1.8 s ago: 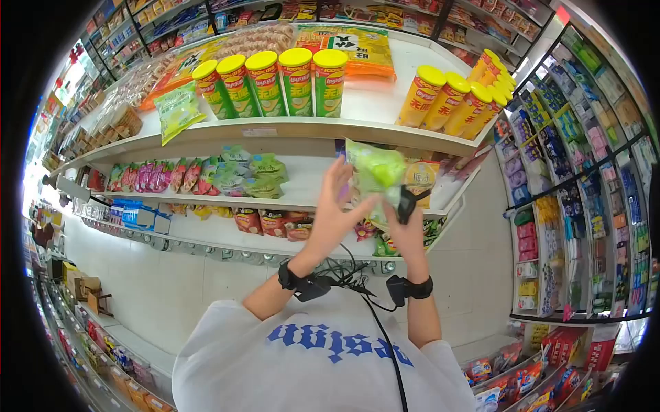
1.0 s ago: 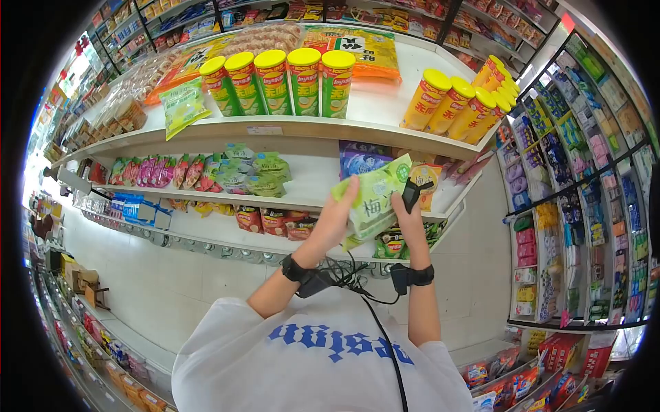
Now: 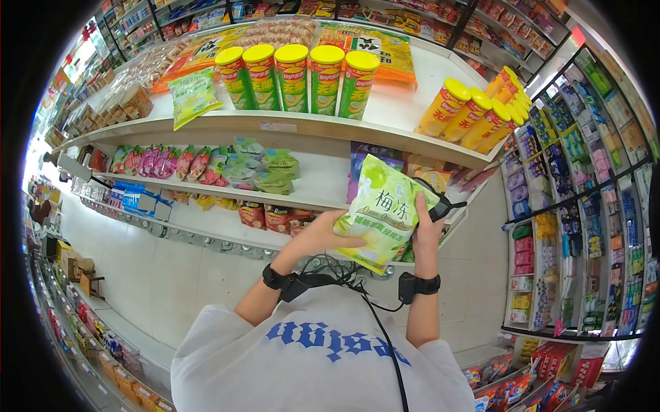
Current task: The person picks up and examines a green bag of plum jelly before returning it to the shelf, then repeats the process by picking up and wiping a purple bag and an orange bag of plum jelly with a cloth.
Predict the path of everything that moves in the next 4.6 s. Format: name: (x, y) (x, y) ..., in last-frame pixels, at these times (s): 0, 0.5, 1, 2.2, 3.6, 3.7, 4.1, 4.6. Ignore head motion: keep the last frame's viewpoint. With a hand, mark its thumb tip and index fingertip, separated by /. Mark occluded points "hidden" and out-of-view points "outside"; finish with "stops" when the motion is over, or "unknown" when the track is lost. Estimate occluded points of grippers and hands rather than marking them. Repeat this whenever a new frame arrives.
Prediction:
green plum jelly bag: (384, 213) (357, 199) (323, 206) (397, 221) (340, 181) (331, 178) (330, 168) (334, 167)
pink cloth with black device: (436, 205) (405, 223) (373, 240) (430, 241) (445, 242) (447, 242) (443, 244) (442, 251)
left hand: (363, 246)/(364, 221) (341, 237)/(343, 218) (323, 220)/(328, 209) (382, 215)/(380, 207) (329, 201)/(325, 193) (324, 196)/(319, 191) (321, 180)/(315, 175) (324, 175)/(315, 157)
right hand: (424, 195)/(424, 187) (390, 221)/(398, 218) (351, 238)/(359, 235) (408, 241)/(411, 232) (456, 232)/(447, 232) (457, 232)/(448, 231) (452, 235)/(441, 236) (452, 242)/(442, 242)

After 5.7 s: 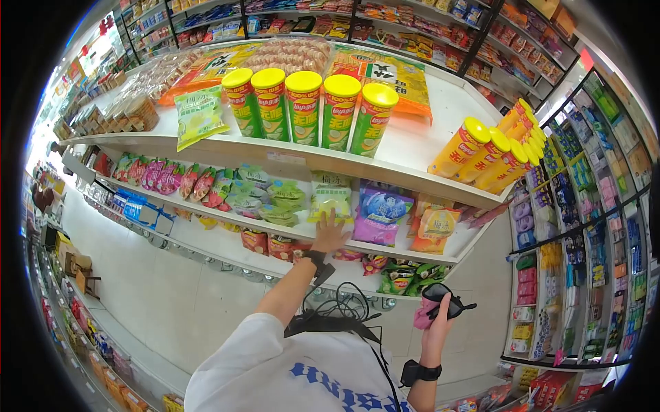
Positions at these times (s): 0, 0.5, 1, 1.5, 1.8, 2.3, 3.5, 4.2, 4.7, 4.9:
green plum jelly bag: (200, 115) (200, 115) (200, 115) (201, 114) (178, 128) (284, 217) (339, 218) (338, 202) stops
pink cloth with black device: (437, 305) (421, 301) (416, 293) (418, 290) (419, 290) (379, 282) (410, 285) (429, 301) (430, 316) (430, 315)
left hand: (350, 234)/(343, 219) (351, 234)/(339, 216) (199, 163)/(198, 166) (180, 136)/(183, 139) (163, 149)/(163, 147) (226, 271)/(222, 264) (349, 232)/(354, 218) (346, 208)/(348, 190) (353, 194)/(349, 171) (351, 183)/(343, 163)
right hand: (449, 296)/(439, 295) (432, 291)/(424, 291) (430, 283)/(421, 281) (431, 279)/(422, 277) (434, 281)/(426, 279) (388, 275)/(381, 272) (400, 286)/(407, 284) (423, 298)/(421, 299) (428, 311)/(423, 314) (427, 311)/(423, 315)

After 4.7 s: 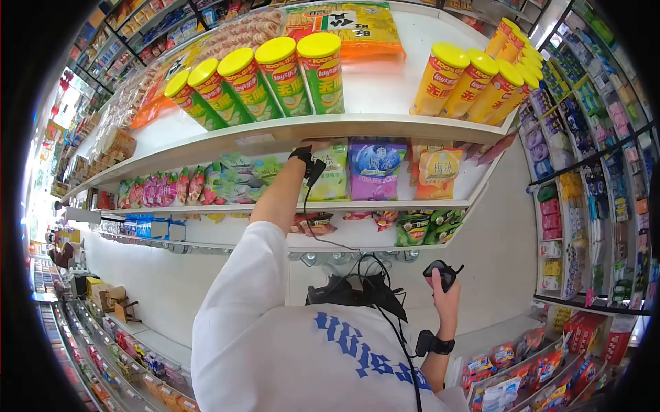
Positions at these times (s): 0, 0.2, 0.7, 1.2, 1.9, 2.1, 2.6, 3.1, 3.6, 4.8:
green plum jelly bag: (328, 173) (331, 169) (331, 173) (326, 177) (326, 174) (325, 172) (324, 176) (326, 173) (323, 174) (313, 171)
purple plum jelly bag: (375, 171) (375, 171) (375, 171) (375, 171) (375, 171) (375, 171) (375, 171) (375, 171) (375, 171) (388, 193)
pink cloth with black device: (440, 275) (442, 273) (446, 270) (445, 266) (444, 273) (445, 273) (445, 275) (443, 278) (442, 274) (425, 235)
left hand: (339, 153)/(331, 131) (335, 143)/(323, 123) (351, 142)/(339, 124) (330, 180)/(334, 156) (329, 171)/(330, 146) (329, 173)/(323, 146) (322, 179)/(325, 157) (325, 169)/(321, 146) (346, 158)/(342, 140) (376, 208)/(373, 185)
right hand: (436, 270)/(434, 272) (436, 269)/(434, 273) (441, 267)/(439, 267) (439, 263)/(436, 261) (438, 268)/(436, 265) (439, 269)/(436, 267) (439, 272)/(436, 270) (438, 274)/(435, 271) (435, 270)/(432, 269) (394, 242)/(399, 228)

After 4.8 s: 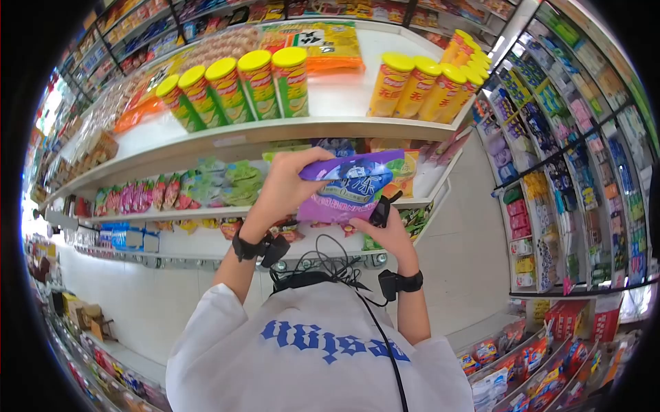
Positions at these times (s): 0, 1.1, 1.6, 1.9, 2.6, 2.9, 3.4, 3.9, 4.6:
purple plum jelly bag: (349, 186) (316, 167) (305, 192) (304, 188) (337, 210) (349, 209) (352, 196) (350, 199) (353, 205)
pink cloth with black device: (381, 211) (311, 186) (298, 185) (319, 209) (400, 211) (419, 227) (370, 235) (354, 231) (393, 237)
left hand: (333, 180)/(330, 161) (299, 212)/(298, 179) (284, 226)/(279, 194) (263, 216)/(256, 187) (317, 226)/(318, 214) (341, 225)/(339, 210) (381, 220)/(351, 165) (321, 192)/(350, 180) (323, 195)/(326, 177)
right hand: (353, 218)/(357, 208) (298, 188)/(318, 144) (289, 176)/(299, 147) (307, 200)/(310, 199) (381, 191)/(381, 187) (387, 221)/(391, 211) (352, 246)/(374, 197) (333, 231)/(333, 183) (368, 224)/(369, 221)

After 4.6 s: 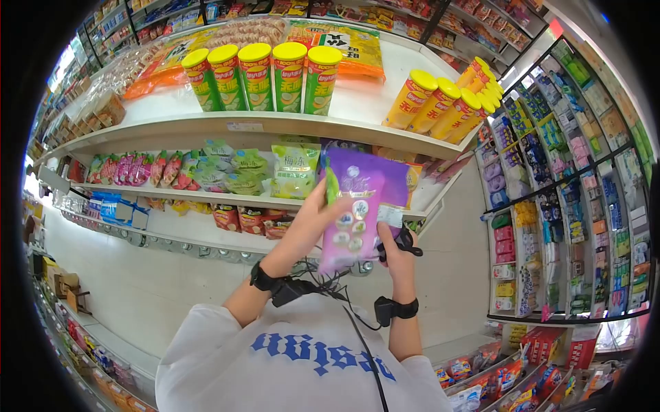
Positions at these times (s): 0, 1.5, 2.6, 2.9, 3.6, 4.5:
purple plum jelly bag: (361, 208) (380, 220) (432, 244) (435, 248) (407, 247) (226, 209)
pink cloth with black device: (400, 242) (416, 265) (456, 276) (456, 268) (433, 274) (250, 213)
left hand: (347, 192)/(348, 177) (333, 190)/(356, 194) (416, 223)/(428, 222) (426, 233)/(429, 241) (385, 230)/(399, 227) (231, 210)/(240, 201)
right hand: (379, 227)/(378, 225) (385, 261)/(388, 251) (439, 278)/(431, 256) (446, 274)/(426, 257) (417, 278)/(402, 256) (241, 218)/(250, 189)

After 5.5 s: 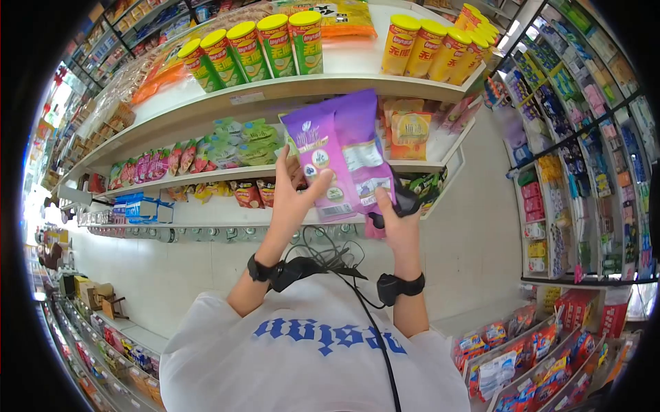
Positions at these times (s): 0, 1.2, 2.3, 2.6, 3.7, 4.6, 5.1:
purple plum jelly bag: (338, 157) (254, 155) (149, 127) (151, 98) (169, 93) stops
purple plum jelly bag: (346, 120) (346, 120) (346, 120) (346, 120) (346, 120) (370, 124) (337, 135)
pink cloth with black device: (400, 202) (301, 178) (218, 181) (235, 184) (377, 189) (425, 188) (380, 149)
left hand: (327, 177)/(299, 149) (223, 135)/(242, 133) (145, 153)/(148, 148) (149, 114)/(151, 113) (325, 129)/(323, 126) (357, 118)/(355, 116) (309, 99)/(308, 98)
right hand: (373, 198)/(380, 179) (286, 161)/(291, 167) (211, 174)/(217, 174) (230, 175)/(234, 173) (389, 178)/(375, 171) (438, 182)/(433, 177) (353, 148)/(359, 141)

